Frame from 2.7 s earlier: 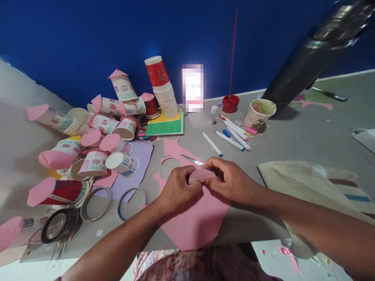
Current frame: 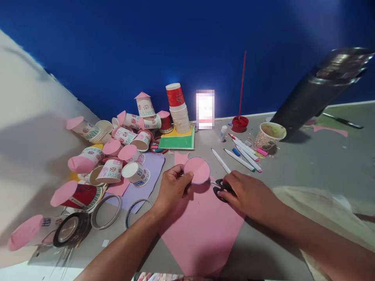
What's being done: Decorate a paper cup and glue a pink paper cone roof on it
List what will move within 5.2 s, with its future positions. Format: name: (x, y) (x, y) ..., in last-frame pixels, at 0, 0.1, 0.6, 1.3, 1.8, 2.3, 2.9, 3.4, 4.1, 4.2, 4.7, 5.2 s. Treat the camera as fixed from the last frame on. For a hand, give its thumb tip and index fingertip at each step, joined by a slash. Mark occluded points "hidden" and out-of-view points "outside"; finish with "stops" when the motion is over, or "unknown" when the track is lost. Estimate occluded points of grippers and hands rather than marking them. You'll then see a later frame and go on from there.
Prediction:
pink paper circle (cone roof): (197, 171) (193, 168) (179, 159) (186, 167) (187, 168) (187, 168) (186, 170) (185, 171) (184, 166) (181, 166) (182, 169) (185, 176)
black-handled scissors: (216, 186) (214, 187) (215, 175) (213, 190) (213, 190) (213, 190) (213, 192) (213, 192) (216, 183) (213, 184) (217, 187) (218, 186)
left hand: (195, 174)/(190, 180) (191, 171)/(188, 174) (178, 164)/(176, 167) (185, 172)/(183, 170) (186, 173)/(182, 172) (187, 174)/(184, 172) (188, 173)/(186, 176) (186, 172)/(184, 176) (188, 170)/(184, 168) (190, 171)/(184, 166) (191, 174)/(186, 167) (197, 178)/(189, 170)
right hand: (220, 190)/(224, 188) (221, 192)/(224, 191) (216, 185)/(216, 187) (209, 210)/(223, 206) (208, 209)/(222, 207) (208, 208)/(224, 209) (208, 210)/(226, 210) (209, 207)/(228, 207) (223, 191)/(225, 191) (224, 190)/(220, 183) (228, 193)/(228, 192) (233, 193)/(231, 192)

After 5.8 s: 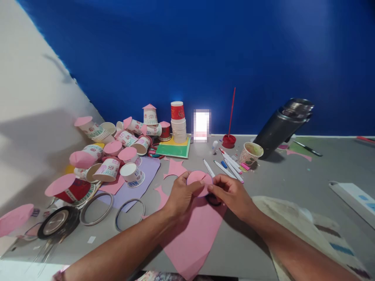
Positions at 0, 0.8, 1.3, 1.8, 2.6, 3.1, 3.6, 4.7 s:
pink paper circle (cone roof): (199, 183) (200, 194) (202, 199) (201, 191) (197, 186) (179, 164) (184, 162) (187, 169)
white glue stick: (214, 147) (214, 147) (214, 147) (214, 147) (214, 147) (214, 146) (201, 163) (199, 169)
left hand: (206, 182)/(199, 178) (203, 186)/(200, 187) (202, 190)/(198, 193) (202, 189)/(198, 186) (201, 189)/(195, 188) (185, 164)/(176, 166) (187, 164)/(188, 161) (190, 169)/(197, 168)
right hand: (205, 186)/(212, 191) (208, 190)/(207, 195) (206, 191)/(209, 198) (208, 187)/(210, 190) (208, 178)/(209, 178) (207, 147)/(209, 145) (198, 165)/(197, 165) (195, 168)/(200, 171)

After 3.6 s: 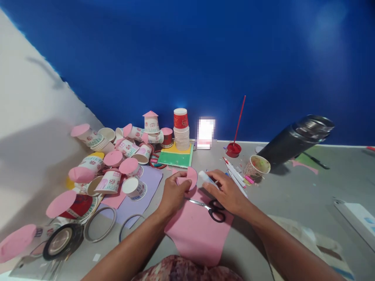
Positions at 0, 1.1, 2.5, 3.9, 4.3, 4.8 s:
pink paper circle (cone roof): (189, 179) (192, 186) (195, 191) (194, 188) (195, 187) (192, 184)
white glue stick: (207, 180) (204, 184) (206, 188) (219, 171) (220, 165) (219, 178)
left hand: (193, 182)/(193, 177) (195, 186)/(202, 184) (198, 191)/(203, 191) (196, 181)/(195, 183) (196, 189)/(194, 177) (196, 179)/(188, 176)
right hand: (204, 184)/(202, 181) (200, 184)/(205, 187) (203, 186)/(209, 189) (213, 172)/(212, 166) (219, 164)/(215, 164) (205, 181)/(213, 184)

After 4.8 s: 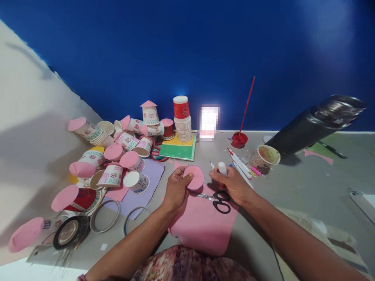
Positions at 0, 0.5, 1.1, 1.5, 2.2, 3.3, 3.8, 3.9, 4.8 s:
pink paper circle (cone roof): (194, 177) (198, 177) (199, 181) (198, 182) (201, 189) (201, 188) (200, 192) (200, 193) (201, 189)
white glue stick: (223, 170) (219, 172) (217, 176) (216, 178) (216, 178) (223, 173) (216, 181) stops
left hand: (197, 172)/(190, 169) (197, 174)/(192, 177) (199, 177)/(194, 180) (199, 177)/(195, 171) (202, 180)/(197, 185) (200, 180)/(195, 186) (202, 182)/(198, 188) (202, 182)/(198, 188) (202, 181)/(201, 186)
right hand: (208, 173)/(216, 176) (204, 176)/(210, 180) (206, 179)/(209, 182) (204, 181)/(209, 184) (202, 182)/(207, 183) (208, 176)/(212, 182) (204, 185)/(213, 189) stops

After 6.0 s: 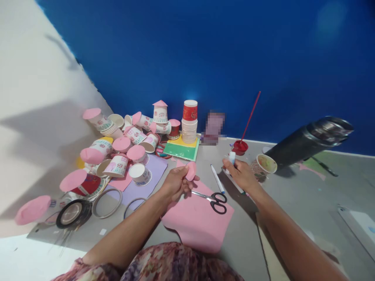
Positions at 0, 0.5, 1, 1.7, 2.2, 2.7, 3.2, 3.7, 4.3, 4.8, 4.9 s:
pink paper circle (cone roof): (190, 171) (190, 169) (190, 167) (198, 173) (197, 172) (194, 172) (194, 173) (195, 173) (194, 171) (203, 181) (203, 180)
white glue stick: (231, 161) (222, 152) (218, 152) stops
left hand: (190, 165)/(193, 174) (193, 173)/(191, 169) (192, 169)/(188, 174) (186, 172)/(191, 168) (193, 169)/(191, 174) (192, 168)/(187, 177) (192, 169)/(187, 177) (193, 169)/(187, 178) (191, 167)/(186, 176) (201, 177)/(194, 185) (200, 175)/(196, 185)
right hand: (223, 159)/(226, 171) (215, 155)/(216, 154) (217, 158)/(216, 153) (204, 175)/(205, 172) (213, 166)/(207, 166) (218, 122)/(223, 129) (216, 120)/(221, 127) (218, 120)/(222, 127) (213, 134)/(220, 142) (206, 175)/(207, 184) (207, 177)/(209, 183)

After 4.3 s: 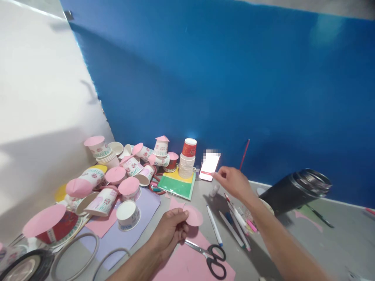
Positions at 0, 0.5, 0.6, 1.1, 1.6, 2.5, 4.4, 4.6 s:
pink paper circle (cone roof): (193, 215) (203, 231) (204, 230) (200, 229) (194, 236) (179, 216) (190, 212) (190, 213)
white glue stick: (214, 190) (214, 190) (214, 190) (214, 190) (214, 190) (193, 215) (194, 212) (190, 215)
left hand: (191, 211)/(184, 221) (202, 225)/(193, 236) (201, 223)/(195, 235) (202, 223)/(195, 232) (187, 206)/(198, 219) (172, 197)/(185, 203) (181, 208)/(191, 203) (185, 209)/(186, 209)
right hand: (213, 173)/(220, 182) (208, 224)/(208, 234) (209, 227)/(210, 234) (210, 227)/(206, 222) (203, 239)/(205, 235) (191, 223)/(189, 212) (194, 216)/(193, 211) (194, 219)/(191, 215)

